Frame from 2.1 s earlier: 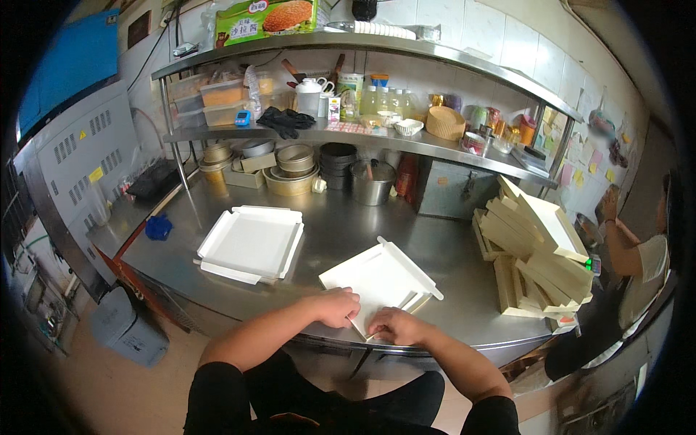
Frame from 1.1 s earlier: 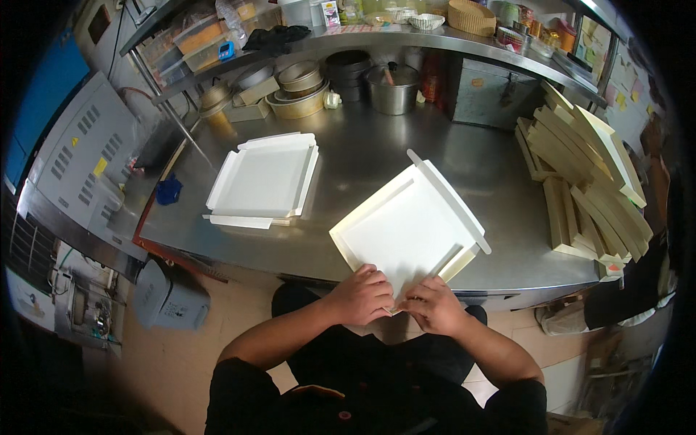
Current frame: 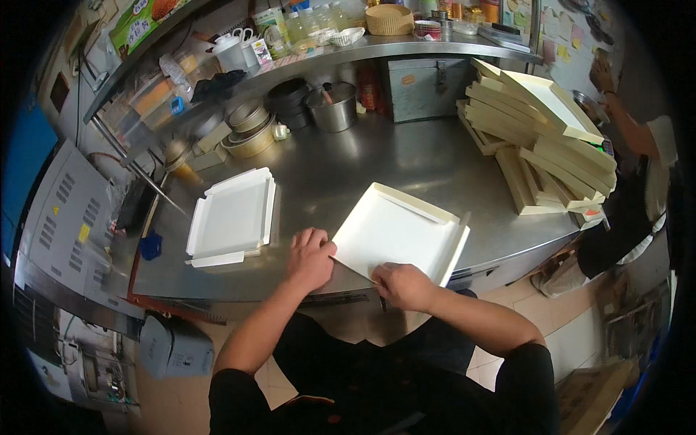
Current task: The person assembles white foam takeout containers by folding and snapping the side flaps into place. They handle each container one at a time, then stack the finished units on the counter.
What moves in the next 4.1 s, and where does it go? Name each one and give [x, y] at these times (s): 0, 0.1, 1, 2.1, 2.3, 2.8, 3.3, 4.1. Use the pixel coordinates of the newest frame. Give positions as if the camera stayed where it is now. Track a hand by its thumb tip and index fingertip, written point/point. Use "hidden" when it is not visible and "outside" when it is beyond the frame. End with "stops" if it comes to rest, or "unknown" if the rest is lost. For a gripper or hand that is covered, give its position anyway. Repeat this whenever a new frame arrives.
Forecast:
white folded takeout tray: [400, 237] [395, 233] [373, 223] [358, 205] [359, 203] [353, 207] [348, 212] [349, 216]
left hand: [326, 257]/[329, 253] [321, 243]/[327, 238] [339, 264]/[346, 257] [344, 256]/[342, 246] [348, 266]/[346, 251] [336, 277]/[343, 257] [336, 274]/[328, 259] [354, 280]/[345, 269]
right hand: [376, 287]/[377, 280] [366, 282]/[364, 269] [409, 264]/[409, 256] [362, 255]/[358, 250] [360, 262]/[359, 255] [364, 271]/[362, 260] [361, 272]/[360, 262] [365, 275]/[363, 266]

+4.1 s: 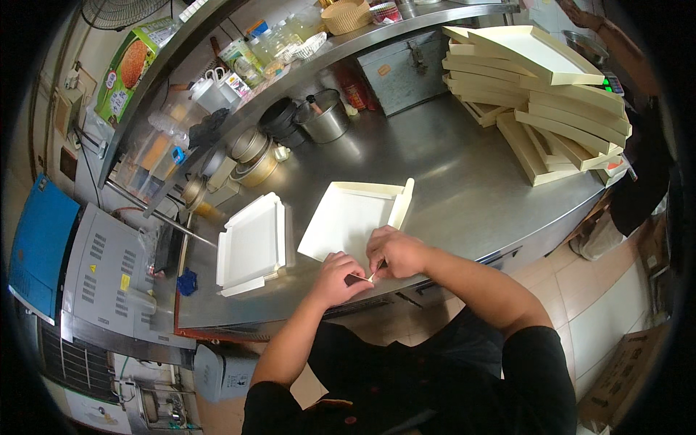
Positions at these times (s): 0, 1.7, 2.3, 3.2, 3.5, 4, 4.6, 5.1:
white folded takeout tray: [353, 224] [359, 237] [360, 232] [362, 231] [361, 231] [362, 230] [368, 229] [340, 206]
left hand: [370, 286]/[359, 277] [377, 293]/[366, 291] [370, 301]/[373, 295] [375, 300]/[375, 292] [373, 298]/[369, 292] [370, 295]/[364, 290] [365, 289]/[359, 287] [296, 265]/[273, 244]
right hand: [379, 279]/[376, 271] [389, 292]/[383, 281] [390, 296]/[373, 284] [387, 296]/[374, 281] [387, 297]/[379, 287] [388, 295]/[384, 289] [405, 264]/[401, 257] [397, 221]/[392, 217]

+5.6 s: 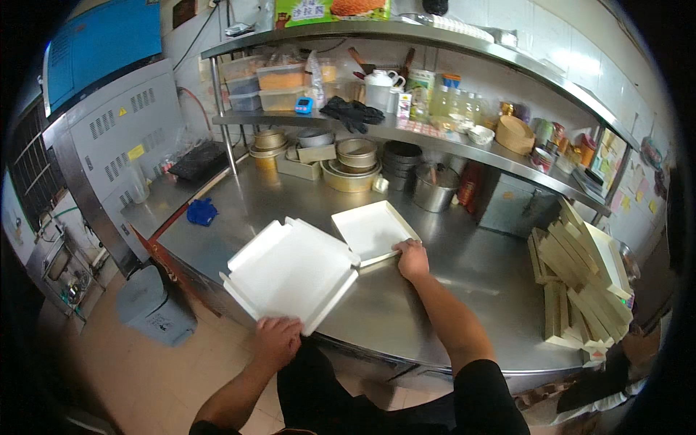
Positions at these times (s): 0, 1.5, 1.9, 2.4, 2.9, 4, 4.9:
white folded takeout tray: [375, 232] [313, 204] [310, 204] [310, 204] [307, 203] [258, 189] [258, 189]
stack of flat white tray blanks: [290, 274] [280, 264] [278, 260] [294, 276] [352, 291] [317, 236] [316, 239]
left hand: [297, 336]/[301, 325] [267, 317]/[269, 304] [269, 308]/[272, 297] [284, 322]/[288, 313] [316, 235]/[314, 226] [304, 281]/[307, 273] [291, 256]/[289, 257]
right hand: [402, 254]/[394, 249] [345, 242]/[343, 221] [379, 309]/[379, 290] [399, 342]/[406, 316] [381, 360]/[381, 342] [336, 288]/[339, 267] [339, 290]/[346, 268]

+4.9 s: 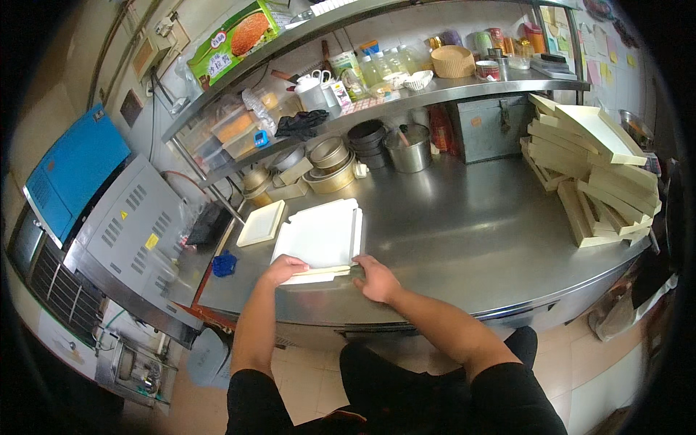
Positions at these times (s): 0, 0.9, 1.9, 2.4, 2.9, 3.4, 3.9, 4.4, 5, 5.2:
white takeout tray with flaps: [319, 236] [406, 221] [445, 206] [446, 206] [430, 210] [420, 217] [425, 218] [434, 213] [426, 208] [425, 207]
left hand: [308, 267]/[308, 269] [425, 249]/[425, 241] [422, 240]/[422, 237] [432, 247]/[428, 239] [439, 265]/[439, 253] [436, 272]/[437, 256] [435, 272]/[431, 268] [418, 260]/[420, 250] [437, 249]/[433, 244] [432, 245]/[426, 241]
right hand: [356, 279]/[356, 258] [457, 254]/[461, 218] [447, 244]/[442, 240] [444, 244]/[441, 241] [443, 261]/[442, 255] [445, 270]/[445, 260] [445, 274]/[445, 259] [461, 242]/[463, 236] [444, 251]/[446, 245] [445, 249]/[445, 237]

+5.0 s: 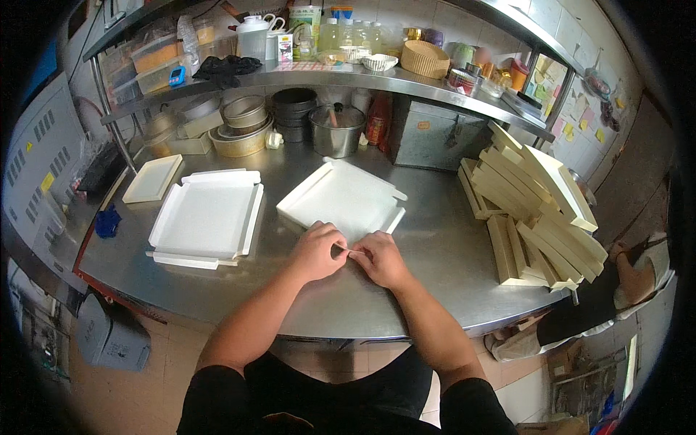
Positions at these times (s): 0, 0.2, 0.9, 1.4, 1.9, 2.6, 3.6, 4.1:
white takeout tray with flaps: [343, 203] [342, 202] [367, 212] [371, 216] [350, 223] [347, 224] [344, 223] [349, 221]
left hand: [345, 252]/[341, 247] [340, 247]/[335, 242] [346, 263]/[341, 257] [346, 267]/[340, 262] [338, 279]/[333, 266] [332, 281]/[322, 262] [333, 280]/[320, 263] [337, 282]/[340, 276]
right hand: [353, 257]/[356, 251] [356, 255]/[358, 242] [360, 253]/[364, 246] [360, 264]/[363, 258] [352, 294]/[357, 278] [354, 294]/[363, 281] [354, 293]/[363, 280] [352, 287]/[352, 274]

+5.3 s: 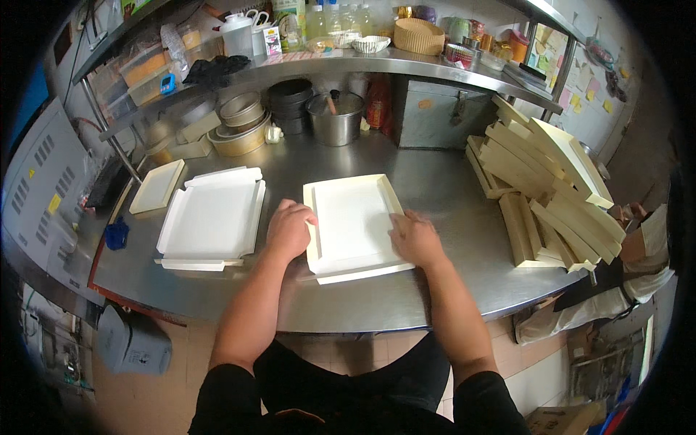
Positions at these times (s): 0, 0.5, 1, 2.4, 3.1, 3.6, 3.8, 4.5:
white takeout tray with flaps: [356, 225] [353, 224] [356, 224] [338, 241] [343, 241] [346, 239] [345, 240] [363, 243]
left hand: [309, 227]/[312, 228] [335, 267]/[319, 232] [330, 264]/[328, 256] [331, 309]/[333, 299] [334, 316]/[334, 313] [339, 321]/[338, 318] [339, 323]/[338, 321] [328, 310]/[330, 296]
right hand: [393, 228]/[398, 215] [388, 239]/[395, 229] [352, 277]/[354, 258] [349, 322]/[355, 307] [350, 326]/[350, 313] [348, 328]/[355, 316] [349, 329]/[355, 317] [371, 295]/[377, 284]

